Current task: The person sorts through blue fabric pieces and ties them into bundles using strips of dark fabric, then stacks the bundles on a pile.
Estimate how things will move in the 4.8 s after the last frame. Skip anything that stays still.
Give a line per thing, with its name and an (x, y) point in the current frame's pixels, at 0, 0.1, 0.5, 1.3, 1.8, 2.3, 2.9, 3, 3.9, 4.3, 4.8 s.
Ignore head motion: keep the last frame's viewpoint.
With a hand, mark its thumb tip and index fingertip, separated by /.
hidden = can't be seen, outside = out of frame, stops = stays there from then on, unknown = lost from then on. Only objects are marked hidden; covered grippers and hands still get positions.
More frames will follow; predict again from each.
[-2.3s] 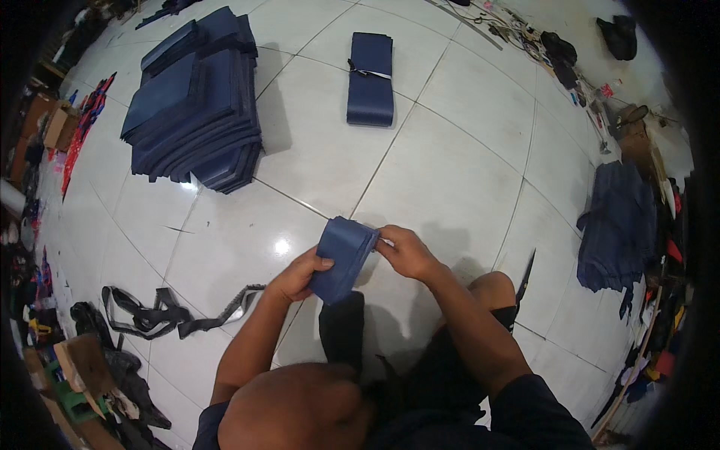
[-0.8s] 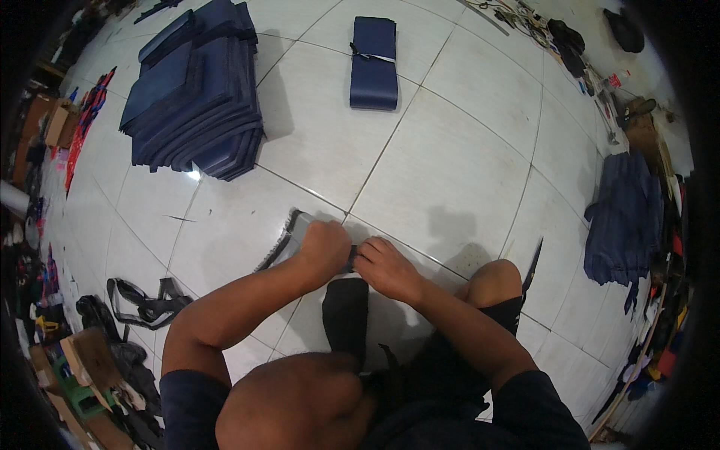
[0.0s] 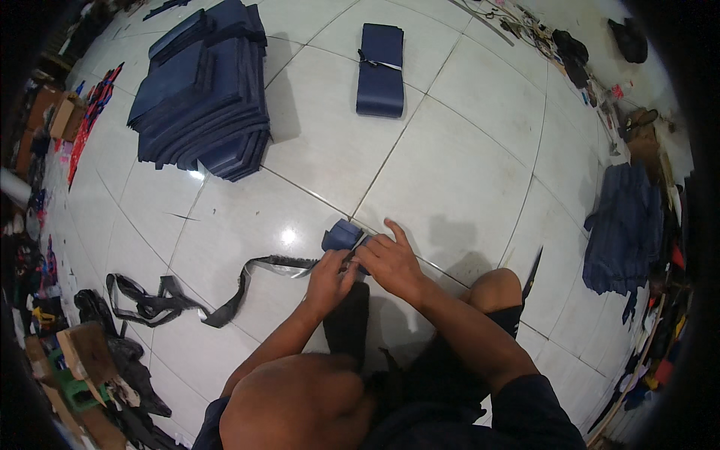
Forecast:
small blue fabric bundle: (347, 240) (349, 238) (360, 245) (363, 241) (365, 246) (374, 238) (364, 236) (369, 235) (367, 239) stops
long dark fabric strip: (208, 315) (208, 316) (208, 316) (198, 321) (217, 316) (217, 301) (246, 277) (246, 276) (248, 284) (235, 299) (212, 291)
left hand: (353, 264)/(351, 255) (356, 258)/(354, 251) (360, 250)/(357, 245) (363, 236)/(361, 240) (359, 247)/(351, 244) (369, 243)/(366, 248) (357, 252)/(355, 251) (355, 251)/(353, 250) (356, 247)/(355, 245) (355, 247)/(350, 248) (321, 250)/(320, 240)
right hand: (363, 259)/(364, 254) (363, 259)/(362, 253) (368, 244)/(360, 235) (372, 247)/(373, 240) (383, 248)/(387, 245) (373, 265)/(368, 259) (366, 251)/(361, 243) (365, 255)/(360, 246) (366, 249)/(370, 241) (367, 255)/(368, 249) (525, 241)/(530, 248)

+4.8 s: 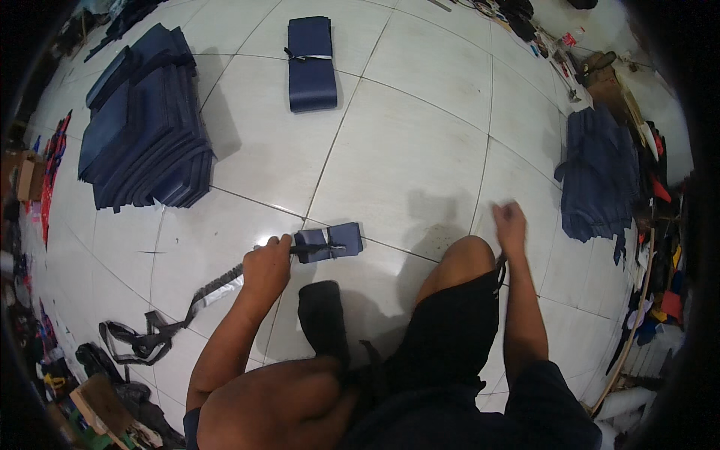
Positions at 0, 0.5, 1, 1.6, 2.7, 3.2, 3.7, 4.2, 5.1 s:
small blue fabric bundle: (330, 242) (330, 242) (330, 242) (330, 242) (314, 66) stops
long dark fabric strip: (186, 319) (168, 317) (175, 328) (166, 323) (144, 316) stops
black tailor scissors: (501, 265) (505, 255) (415, 212) (397, 213) (418, 173) (423, 171) (424, 170) (423, 169) (429, 177)
stack of blue fabric rectangles: (105, 133) (105, 133) (105, 133) (105, 133) (105, 133) (105, 133) (122, 134) (121, 129) (323, 247)
left hand: (285, 257)/(283, 248) (260, 245)/(257, 245) (258, 234)/(254, 237) (230, 252)/(207, 233) (306, 86)/(297, 59) (150, 121)/(136, 117) (98, 153)/(103, 162) (99, 148)/(104, 152) (301, 259)/(288, 241)
right hand: (494, 207)/(501, 213) (495, 276)/(500, 275) (439, 250)/(445, 214) (411, 243)/(425, 230) (425, 213)/(432, 197) (430, 207)/(437, 193) (432, 207)/(439, 192) (430, 207)/(439, 190) (347, 249)/(356, 232)

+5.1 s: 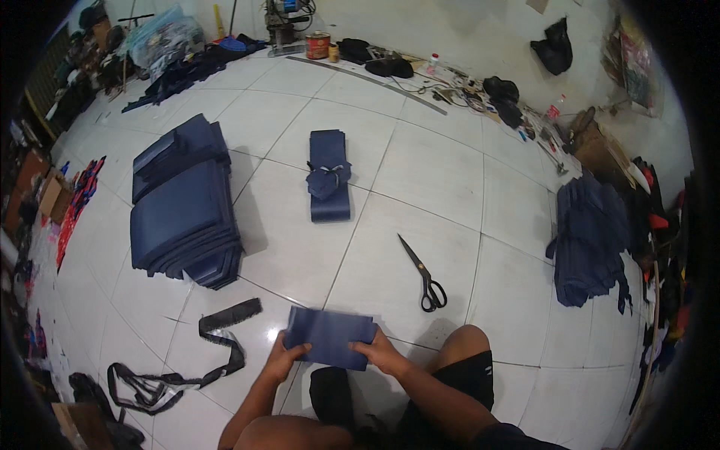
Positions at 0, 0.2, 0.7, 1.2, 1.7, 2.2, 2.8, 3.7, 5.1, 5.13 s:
stack of blue fabric rectangles: (330, 337) (327, 333) (333, 325) (325, 298) (326, 288) (332, 278) stops
blue tool belt with pockets: (623, 290) (623, 290) (623, 290) (623, 290) (623, 290) (623, 290) (623, 290) (621, 265) (569, 293) (565, 286)
left hand: (311, 346)/(299, 331) (306, 347)/(298, 327) (315, 342)/(302, 308) (305, 304)/(299, 293) (305, 288)/(302, 293) (291, 279)/(275, 268) (548, 344)/(553, 329) (535, 347)/(538, 330) (302, 289)/(289, 284) (300, 290)/(288, 284)
right hand: (351, 340)/(359, 325) (347, 339)/(359, 317) (354, 335)/(365, 295) (341, 301)/(352, 290) (492, 306)/(493, 306) (529, 387)/(549, 382) (523, 390)/(537, 385) (596, 295)/(600, 284) (606, 284)/(603, 274) (605, 271)/(602, 261)

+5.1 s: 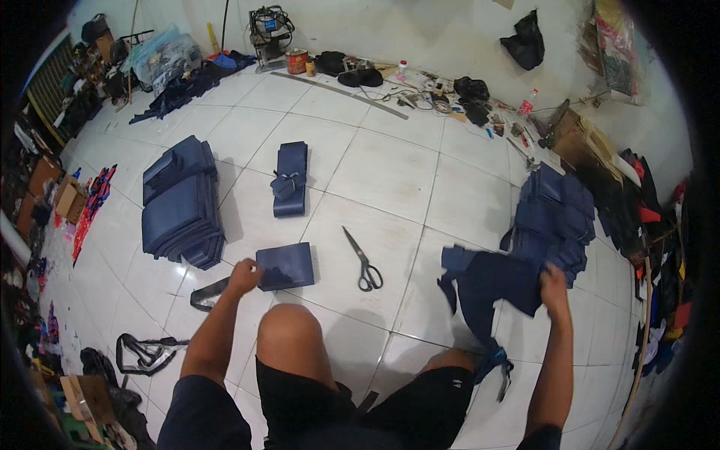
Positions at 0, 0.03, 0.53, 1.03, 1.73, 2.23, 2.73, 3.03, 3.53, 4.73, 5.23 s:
small blue fabric bundle: (287, 186) (287, 186) (287, 186) (287, 186) (287, 186) (287, 186) (287, 186) (287, 186) (287, 186) (287, 186) (275, 202)
long blue fabric bundle: (290, 179) (290, 179) (290, 179) (290, 179) (290, 179) (290, 179) (290, 179) (290, 179) (290, 179) (290, 179) (280, 189)
blue tool belt with pockets: (495, 281) (490, 274) (388, 118) (341, 132) (356, 130) (407, 128) (408, 132) (401, 134) (393, 137) stops
left hand: (263, 270)/(256, 266) (263, 270)/(255, 267) (272, 232)/(271, 225) (297, 217)/(295, 212) (325, 193)/(309, 197) (362, 171)/(355, 160) (417, 161)/(403, 154) (415, 168)/(402, 160) (417, 173)/(404, 165) (320, 176)/(311, 166) (281, 186)/(265, 191)
right hand: (545, 275)/(545, 265) (543, 261)/(543, 251) (383, 141)/(380, 133) (404, 175)/(401, 167) (389, 144)/(384, 135) (421, 162)/(429, 153) (467, 165)/(472, 165) (503, 153)/(505, 157) (529, 174)/(531, 175) (459, 172)/(461, 169) (462, 171)/(464, 168)

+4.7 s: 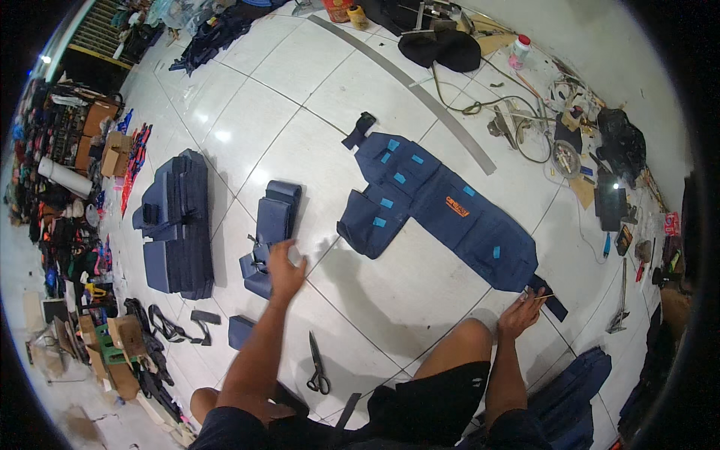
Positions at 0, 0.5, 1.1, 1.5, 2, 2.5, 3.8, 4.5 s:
small blue fabric bundle: (257, 271) (264, 255) (288, 279) (313, 316) (302, 314) (305, 311) (301, 296) (296, 283)
long blue fabric bundle: (273, 233) (272, 239) (297, 267) (314, 313) (295, 328) (285, 330) stops
thin yellow marking pencil: (538, 297) (543, 294) (463, 315) (391, 325) (360, 303) (334, 291) (357, 275) (337, 280)
left hand: (307, 258)/(297, 240) (273, 237)/(263, 225) (298, 264)/(289, 246) (329, 300)/(316, 263) (298, 319)/(292, 290) (300, 316)/(294, 291) (292, 301)/(279, 289) (287, 288)/(278, 274)
right hand: (525, 299)/(534, 290) (532, 297)/(541, 289) (423, 312)/(427, 297) (390, 338)/(394, 322) (354, 305)/(357, 299) (334, 293)/(337, 288) (357, 275)/(356, 269) (335, 279)/(337, 275)

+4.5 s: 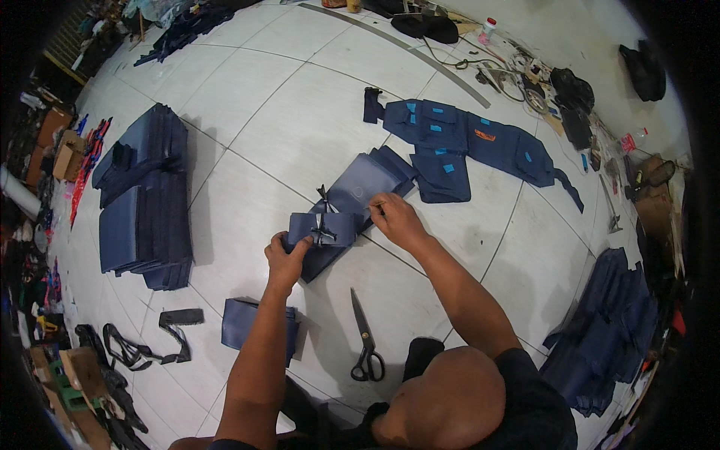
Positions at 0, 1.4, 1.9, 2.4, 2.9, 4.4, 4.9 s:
small blue fabric bundle: (322, 229) (323, 234) (357, 253) (393, 263) (391, 265) (386, 271) (388, 272)
long blue fabric bundle: (349, 211) (348, 212) (335, 211) (279, 141) stops
thin yellow marking pencil: (377, 210) (342, 215) (377, 246) (412, 260) (420, 269) (527, 169) (546, 171)
left hand: (309, 240)/(286, 235) (302, 253)/(302, 252) (284, 249)/(282, 247) (244, 169)/(240, 184) (390, 283)/(376, 272) (388, 293)/(374, 276) (389, 294)/(375, 276)
right hand: (375, 210)/(377, 204) (327, 237)/(350, 222) (359, 255)/(372, 248) (396, 268)/(402, 255) (415, 262)/(418, 259) (519, 171)/(519, 173) (544, 173)/(538, 172)

